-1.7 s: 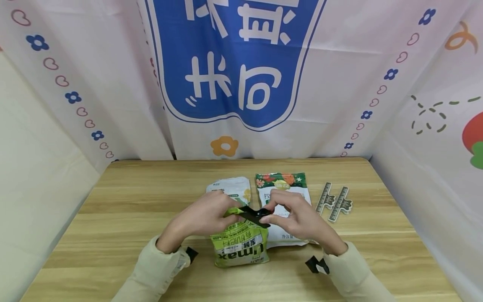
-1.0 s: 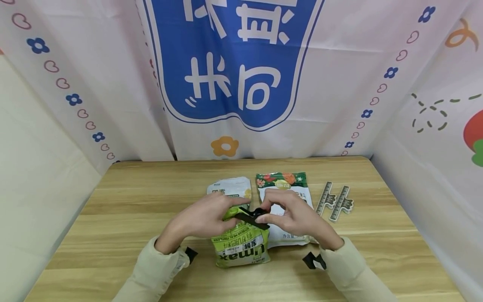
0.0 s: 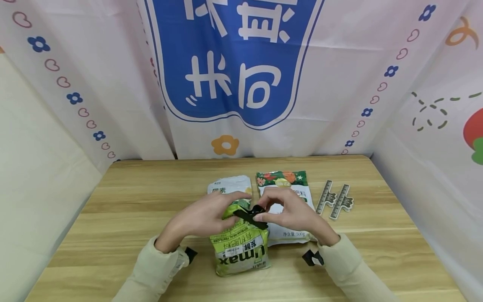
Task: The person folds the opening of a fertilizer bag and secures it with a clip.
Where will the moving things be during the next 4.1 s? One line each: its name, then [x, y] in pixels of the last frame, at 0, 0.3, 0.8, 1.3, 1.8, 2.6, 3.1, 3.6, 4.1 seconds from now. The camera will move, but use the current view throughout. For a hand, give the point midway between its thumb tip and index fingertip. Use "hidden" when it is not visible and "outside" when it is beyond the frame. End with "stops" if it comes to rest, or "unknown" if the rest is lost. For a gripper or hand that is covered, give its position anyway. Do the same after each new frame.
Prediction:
left hand: [238, 208] [238, 212] [238, 215] [239, 219] [239, 220] [217, 231] [216, 247] [223, 250] [223, 251]
right hand: [249, 215] [249, 214] [253, 222] [246, 242] [246, 247] stops

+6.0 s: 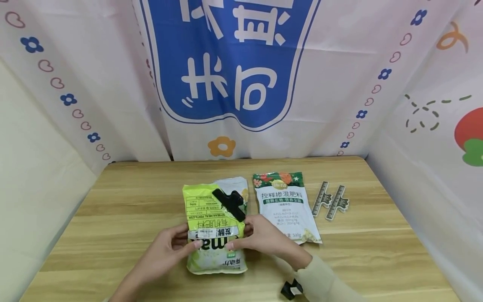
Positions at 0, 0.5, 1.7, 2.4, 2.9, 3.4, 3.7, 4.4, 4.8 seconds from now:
lime-green Umax fertilizer bag: [214, 229] [209, 226] [186, 216] [172, 208] [165, 205] [165, 208] stops
black plastic bag clip: [230, 203] [226, 200] [203, 189] [188, 181] [182, 183] [182, 187] stops
left hand: [194, 232] [188, 227] [163, 213] [148, 205] [142, 203] [142, 204] [143, 204] stops
right hand: [235, 238] [224, 237] [197, 221] [178, 212] [169, 212] [169, 214] [172, 214] stops

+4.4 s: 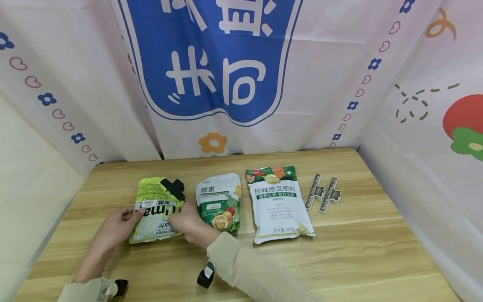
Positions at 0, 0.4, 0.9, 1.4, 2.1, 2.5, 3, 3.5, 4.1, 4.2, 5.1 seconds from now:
left hand: [135, 207] [135, 208] [135, 208] [131, 206] [121, 196] [131, 185] [157, 186] [172, 190] [190, 201] [192, 203] [202, 207]
right hand: [165, 217] [164, 217] [157, 213] [162, 207] [170, 197] [182, 197] [212, 188] [229, 188] [233, 192] [232, 194] [226, 202]

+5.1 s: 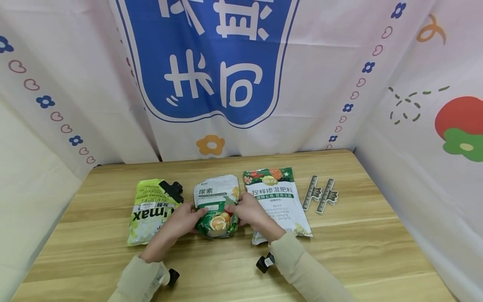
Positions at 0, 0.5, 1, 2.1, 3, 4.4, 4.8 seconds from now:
white and green urea fertilizer pouch: [217, 206] [216, 205] [216, 205] [215, 201] [218, 205] [217, 230] [214, 232]
left hand: [200, 208] [201, 209] [200, 207] [196, 204] [202, 212] [209, 229] [207, 228]
right hand: [224, 203] [224, 203] [224, 202] [226, 198] [231, 203] [233, 211] [236, 212]

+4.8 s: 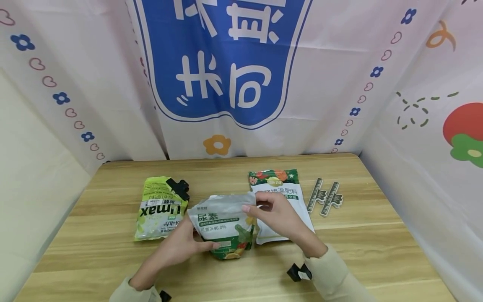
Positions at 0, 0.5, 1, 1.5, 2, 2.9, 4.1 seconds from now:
left hand: [213, 225] [205, 216] [204, 212] [205, 208] [205, 208] [211, 217] [210, 221]
right hand: [242, 211] [246, 209] [247, 207] [241, 201] [226, 212] [227, 218] [234, 217]

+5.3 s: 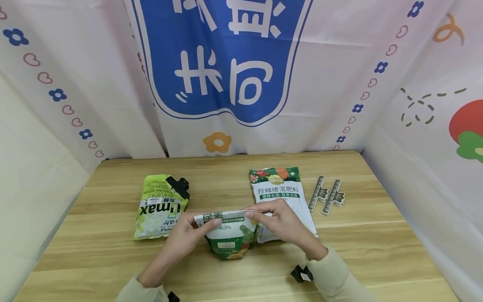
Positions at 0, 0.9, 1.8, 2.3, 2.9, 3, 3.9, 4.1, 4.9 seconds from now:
right hand: [238, 213] [245, 207] [282, 191] [306, 188] [328, 186] [330, 188] [336, 200] [335, 201] [339, 190]

